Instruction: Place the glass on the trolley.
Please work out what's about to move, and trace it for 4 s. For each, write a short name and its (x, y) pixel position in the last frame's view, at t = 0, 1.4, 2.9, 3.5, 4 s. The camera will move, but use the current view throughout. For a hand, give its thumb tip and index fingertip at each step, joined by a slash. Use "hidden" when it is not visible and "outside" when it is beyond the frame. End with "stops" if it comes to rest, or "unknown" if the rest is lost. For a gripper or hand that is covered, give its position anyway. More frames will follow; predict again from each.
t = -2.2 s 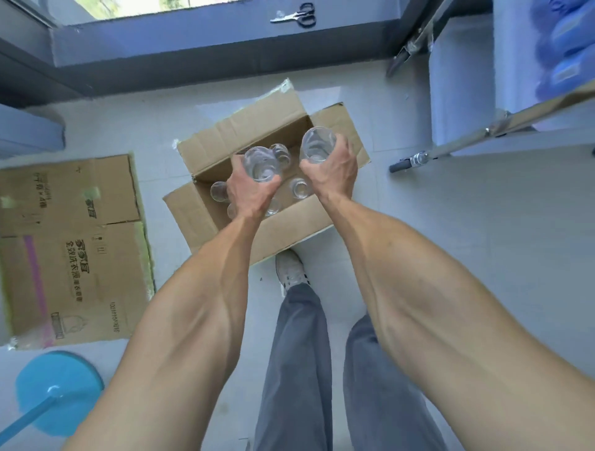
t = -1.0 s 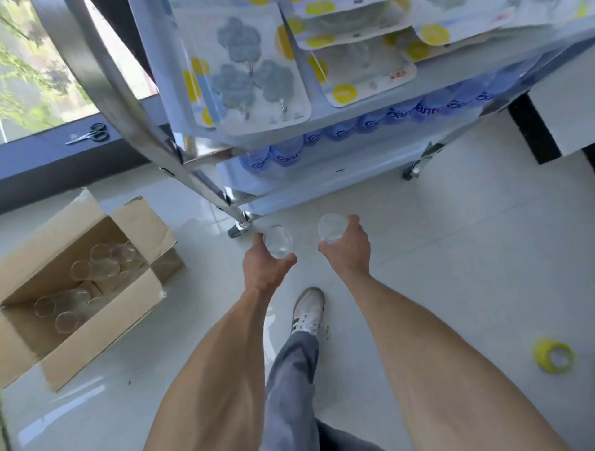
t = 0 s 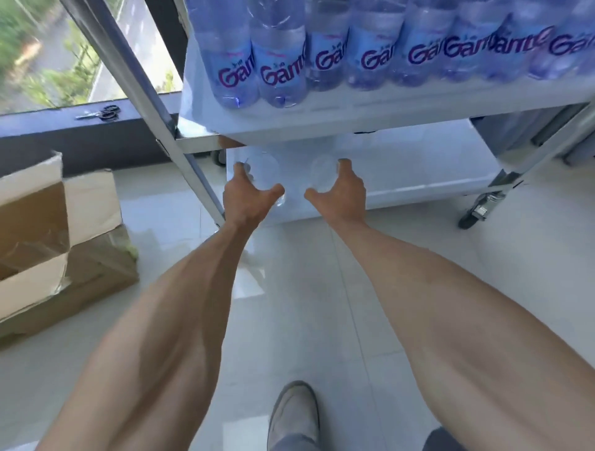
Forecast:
clear drinking glass: (266, 177) (250, 147) hidden hidden (220, 126)
clear drinking glass: (325, 177) (289, 139) hidden hidden hidden
left hand: (280, 187)/(251, 170) (257, 152)/(235, 138) (250, 214)/(238, 197) outside outside
right hand: (307, 191)/(331, 173) (282, 153)/(306, 132) (302, 216)/(316, 190) (132, 312)/(150, 281) outside

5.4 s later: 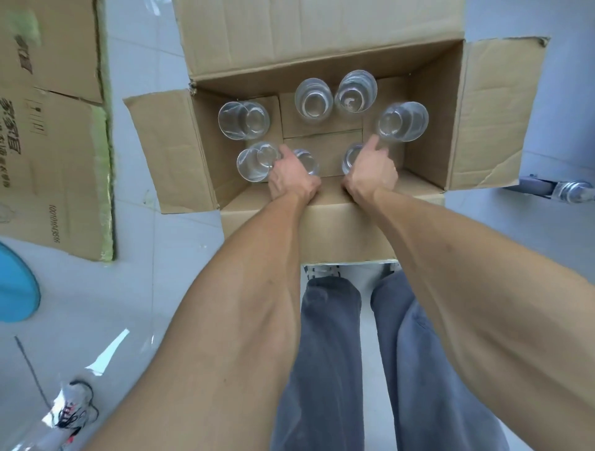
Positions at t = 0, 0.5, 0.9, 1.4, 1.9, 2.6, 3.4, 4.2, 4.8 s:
clear drinking glass: (302, 163) (314, 146) (301, 131) (370, 111) outside outside outside outside outside
clear drinking glass: (354, 160) (348, 147) (356, 127) (531, 158) outside outside outside outside outside
left hand: (314, 177)/(286, 156) (318, 165)/(299, 139) (316, 150)/(287, 126) (416, 84)/(349, 44) outside outside outside outside outside
right hand: (351, 177)/(371, 148) (354, 166)/(361, 130) (354, 149)/(374, 111) (488, 153)/(581, 119) outside outside outside outside outside

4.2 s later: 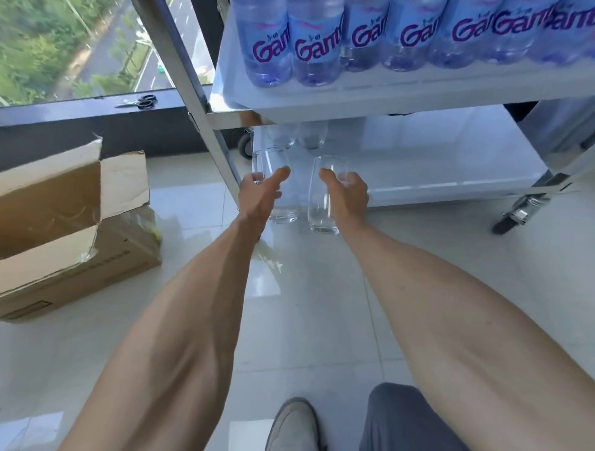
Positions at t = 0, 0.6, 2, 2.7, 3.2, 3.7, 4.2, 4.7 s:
clear drinking glass: (276, 186) (280, 151) stops
clear drinking glass: (326, 193) (315, 145) (305, 165) stops
left hand: (288, 170)/(270, 179) (294, 148)/(268, 139) (278, 178)/(261, 157) (64, 408)/(80, 372) outside outside outside (45, 245)/(32, 243)
right hand: (322, 169)/(331, 180) (299, 144)/(333, 131) (326, 189)/(342, 165) (241, 352)/(254, 328) outside outside (44, 208)/(73, 205) (89, 226)/(120, 220)

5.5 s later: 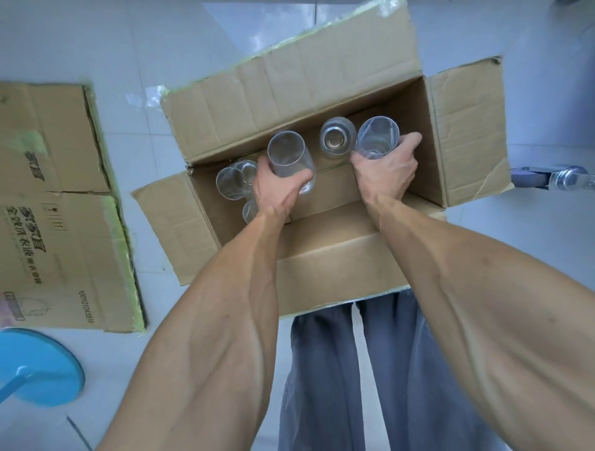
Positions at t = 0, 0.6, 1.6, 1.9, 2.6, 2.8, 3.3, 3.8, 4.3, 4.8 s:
clear drinking glass: (291, 160) (298, 176) hidden (594, 310) outside outside outside outside outside outside
clear drinking glass: (377, 139) (405, 182) hidden outside outside outside outside outside outside outside
left hand: (310, 171)/(284, 161) (323, 164)/(306, 169) unknown
right hand: (354, 148)/(394, 146) (395, 142)/(431, 144) unknown

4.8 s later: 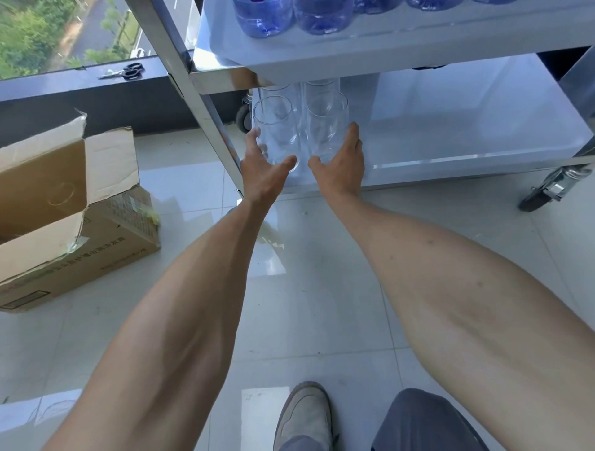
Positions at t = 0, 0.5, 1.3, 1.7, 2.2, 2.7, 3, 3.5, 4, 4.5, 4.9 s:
clear drinking glass: (63, 197) (63, 197) (63, 197) (63, 197) (63, 197) (63, 197) (63, 197) (63, 197) (60, 196) outside outside
left hand: (296, 159)/(263, 133) (300, 154)/(263, 129) (272, 191)/(263, 175) (168, 226)/(169, 221) outside outside outside outside outside outside outside
right hand: (316, 157)/(354, 125) (315, 157)/(353, 125) (319, 186)/(353, 163) (230, 234)/(253, 220) outside outside outside (33, 226)/(84, 204) (44, 210)/(76, 195) outside outside

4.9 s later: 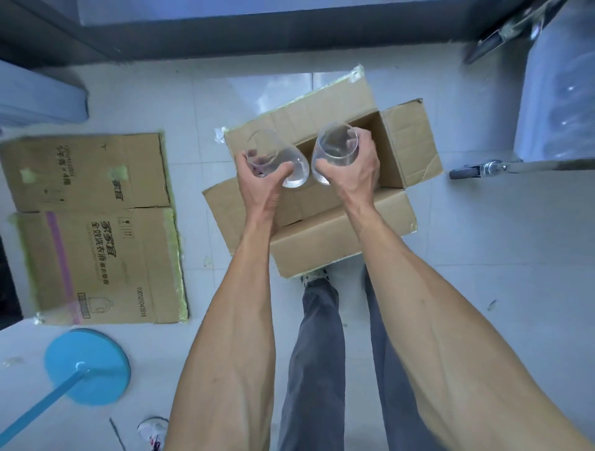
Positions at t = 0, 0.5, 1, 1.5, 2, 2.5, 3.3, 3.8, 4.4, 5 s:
clear drinking glass: (277, 159) (410, 79) outside outside outside outside outside outside outside outside
clear drinking glass: (334, 152) (509, 91) outside outside outside outside outside outside outside outside
left hand: (293, 167)/(265, 155) (415, 36)/(407, 63) outside outside outside outside outside outside outside outside/(591, 160)
right hand: (317, 160)/(342, 140) (543, 79)/(567, 54) outside outside outside outside outside outside outside outside

